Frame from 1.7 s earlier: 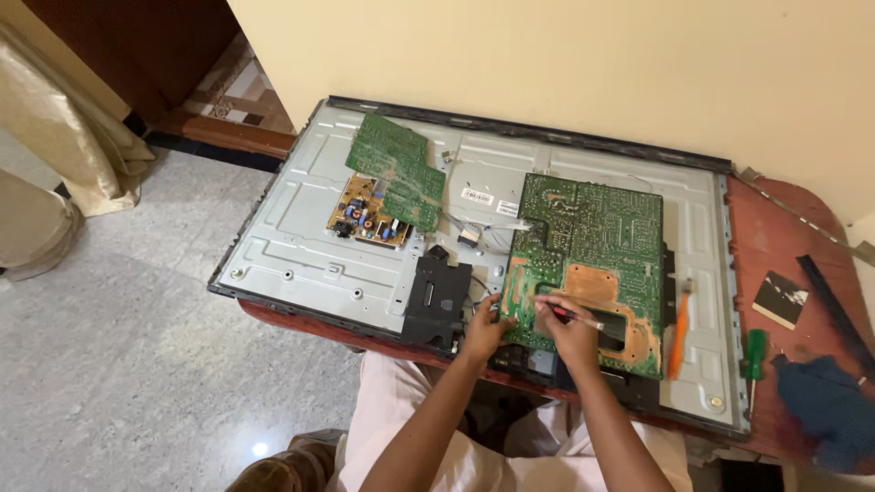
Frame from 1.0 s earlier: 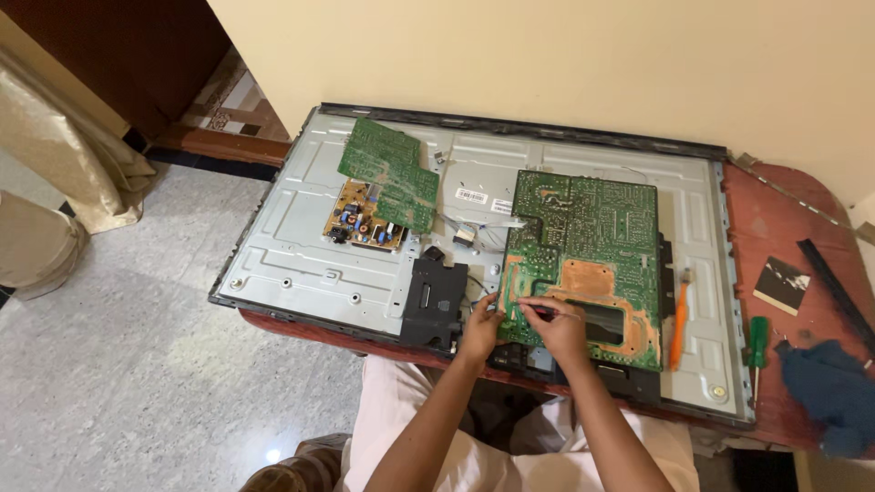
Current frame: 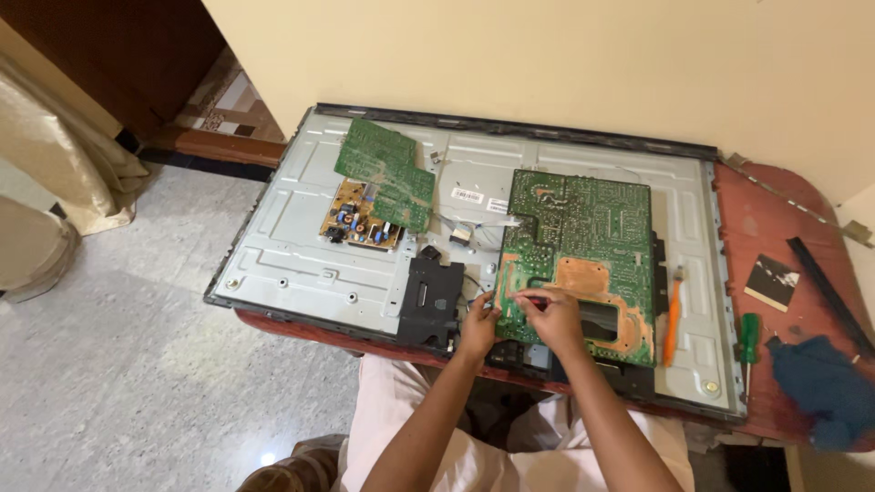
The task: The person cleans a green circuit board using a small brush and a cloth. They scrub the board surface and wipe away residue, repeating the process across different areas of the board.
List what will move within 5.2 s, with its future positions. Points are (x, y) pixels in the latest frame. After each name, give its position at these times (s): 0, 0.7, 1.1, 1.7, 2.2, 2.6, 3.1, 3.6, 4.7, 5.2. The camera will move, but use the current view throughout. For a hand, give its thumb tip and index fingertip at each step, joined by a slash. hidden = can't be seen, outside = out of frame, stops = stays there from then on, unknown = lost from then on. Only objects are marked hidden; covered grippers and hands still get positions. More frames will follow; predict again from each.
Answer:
thin red-handled metal tool: (537, 299) (535, 298) (536, 307) (529, 308) (521, 318) (532, 325) (535, 318) (548, 320) (544, 325) (525, 339)
right hand: (518, 301)/(518, 297) (509, 300)/(512, 296) (513, 304)/(515, 300) (510, 304)/(509, 297) (507, 311)/(505, 305) (515, 314)/(510, 307) (511, 316)/(512, 304) (525, 310)/(527, 303) (522, 308)/(524, 309) (509, 328)/(509, 318)

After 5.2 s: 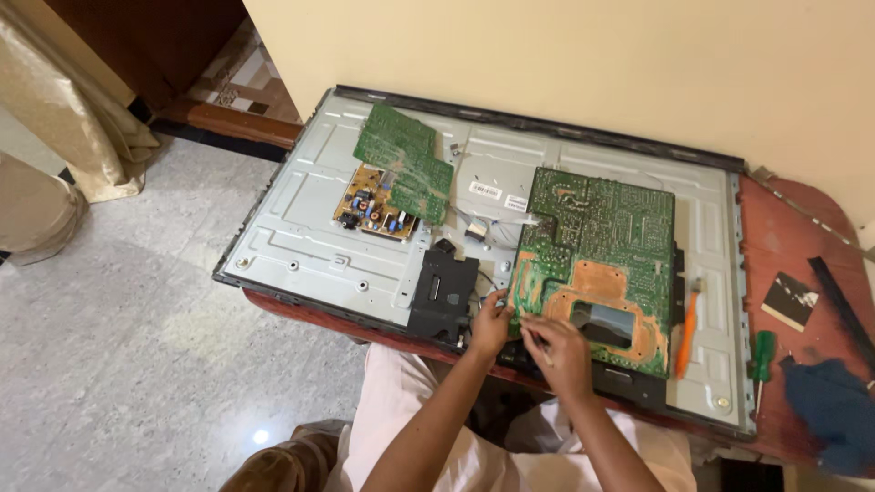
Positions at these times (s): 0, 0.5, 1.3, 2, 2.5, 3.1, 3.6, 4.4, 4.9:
thin red-handled metal tool: (540, 343) (535, 320) (558, 309) (558, 305) (559, 297) (550, 304) (544, 297) (567, 313) (563, 315)
right hand: (524, 330)/(524, 320) (521, 321)/(522, 314) (542, 313)/(539, 298) (536, 306)/(533, 298) (536, 301)/(533, 295) (528, 302)/(527, 301) (526, 290)/(519, 293) (548, 305)/(551, 300) (544, 306)/(547, 303)

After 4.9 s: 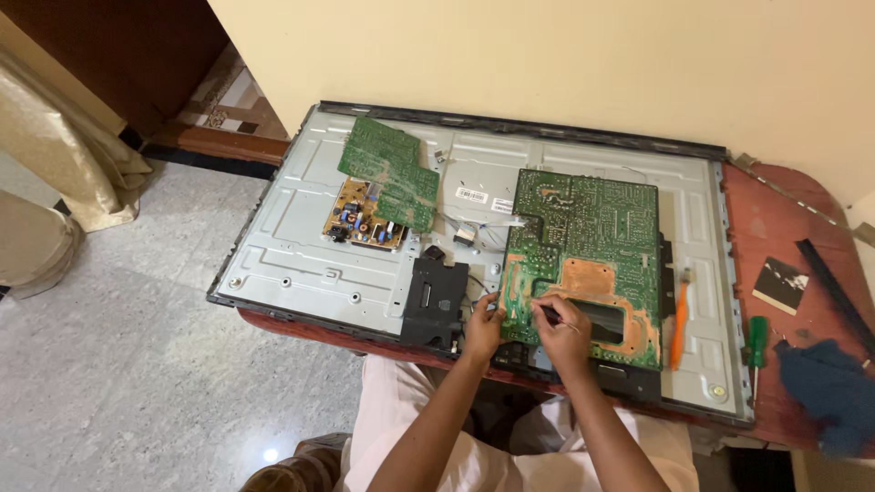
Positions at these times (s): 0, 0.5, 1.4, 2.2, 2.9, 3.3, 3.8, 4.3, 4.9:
thin red-handled metal tool: (552, 314) (555, 310) (574, 303) (561, 314) (555, 295) (557, 294) (553, 295) (552, 309) (562, 319)
right hand: (533, 307)/(536, 303) (534, 304)/(535, 302) (546, 303)/(545, 302) (539, 302)/(542, 301) (540, 292)/(544, 292) (540, 290)/(542, 289) (537, 292)/(539, 292) (536, 302)/(542, 300) (542, 317)/(543, 315)

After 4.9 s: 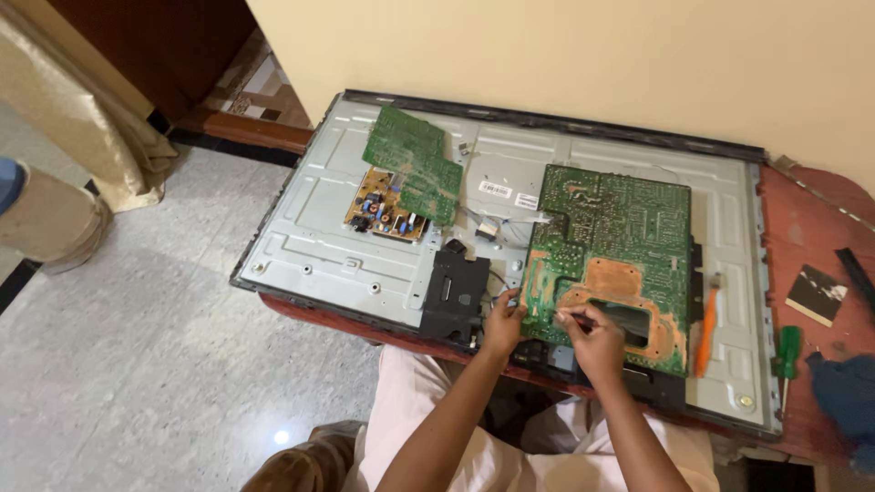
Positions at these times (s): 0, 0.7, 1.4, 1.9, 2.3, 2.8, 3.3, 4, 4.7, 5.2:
thin red-handled metal tool: (581, 321) (567, 311) (571, 323) (579, 319) (724, 334) hidden hidden hidden hidden hidden
orange toothbrush: (708, 327) (708, 327) (708, 327) (708, 327) (708, 327) (656, 333) (528, 355) (529, 334) (534, 333) (542, 337)
left hand: (525, 308)/(521, 293) (525, 310)/(521, 295) (522, 311)/(519, 295) (520, 313)/(517, 297) (516, 308)/(513, 290) (501, 293)/(516, 290) (487, 287)/(509, 278) (487, 292)/(506, 286) stops
right hand: (561, 319)/(562, 317) (549, 310)/(555, 308) (552, 315)/(556, 313) (561, 315)/(566, 314) (717, 335)/(729, 327) (645, 355)/(652, 323) (544, 383)/(543, 353) (546, 353)/(546, 328) (556, 366)/(553, 342) (561, 364)/(560, 337)

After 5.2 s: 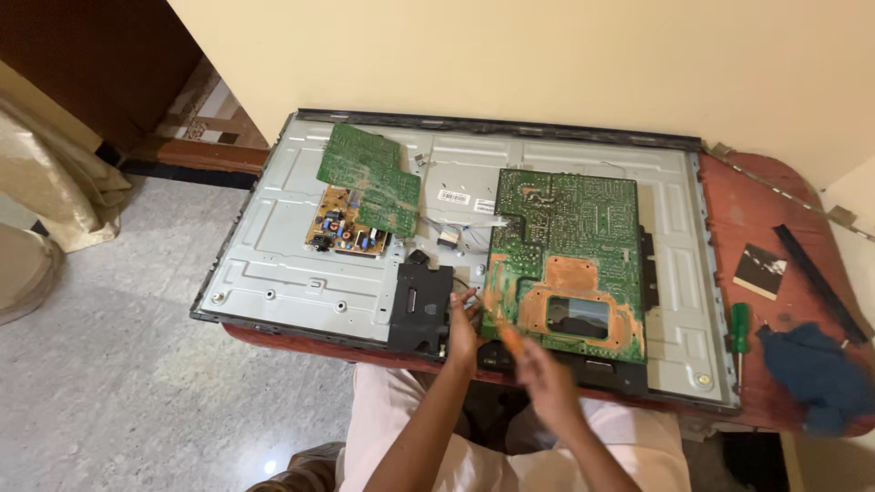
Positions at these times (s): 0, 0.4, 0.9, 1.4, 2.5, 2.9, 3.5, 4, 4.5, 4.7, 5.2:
thin red-handled metal tool: hidden hidden (681, 332) (539, 330) (528, 300) (517, 299) (523, 300) (516, 307) (512, 295) (522, 304) (509, 293)
orange toothbrush: (509, 336) (577, 331) (660, 318) stops
left hand: (452, 297)/(474, 289) (449, 297)/(475, 292) (490, 313)/(485, 300) stops
right hand: (528, 361)/(526, 335) (577, 343)/(577, 315) (683, 334)/(685, 322) (547, 318)/(531, 303) (507, 300)/(509, 298) (497, 301)/(503, 300) (500, 294)/(503, 293) (500, 303)/(503, 302) (498, 296)/(501, 296) stops

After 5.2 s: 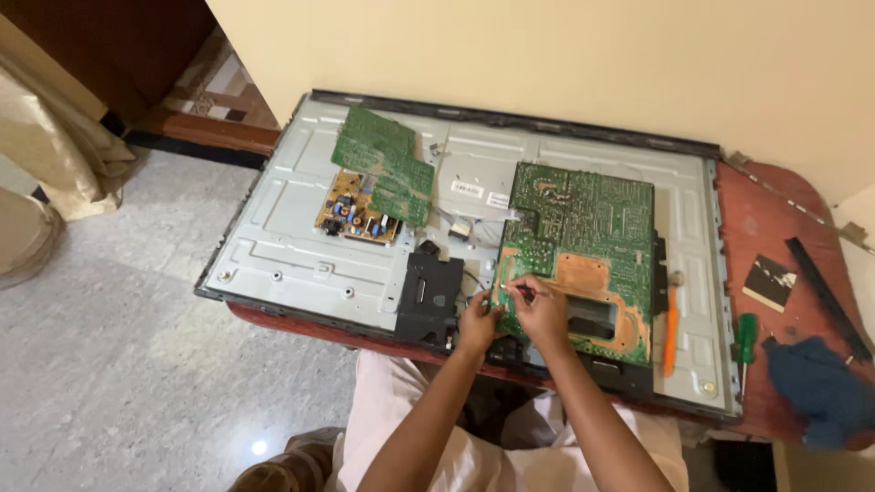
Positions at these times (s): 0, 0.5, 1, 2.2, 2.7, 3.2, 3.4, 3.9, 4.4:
right hand: (514, 294)/(518, 292) (514, 290)/(520, 289) (512, 289)/(516, 287) (514, 278)/(519, 277) (519, 282)/(524, 280) (512, 276)/(520, 275) (513, 276)/(519, 276) (516, 286)/(521, 284) (506, 284)/(510, 283)

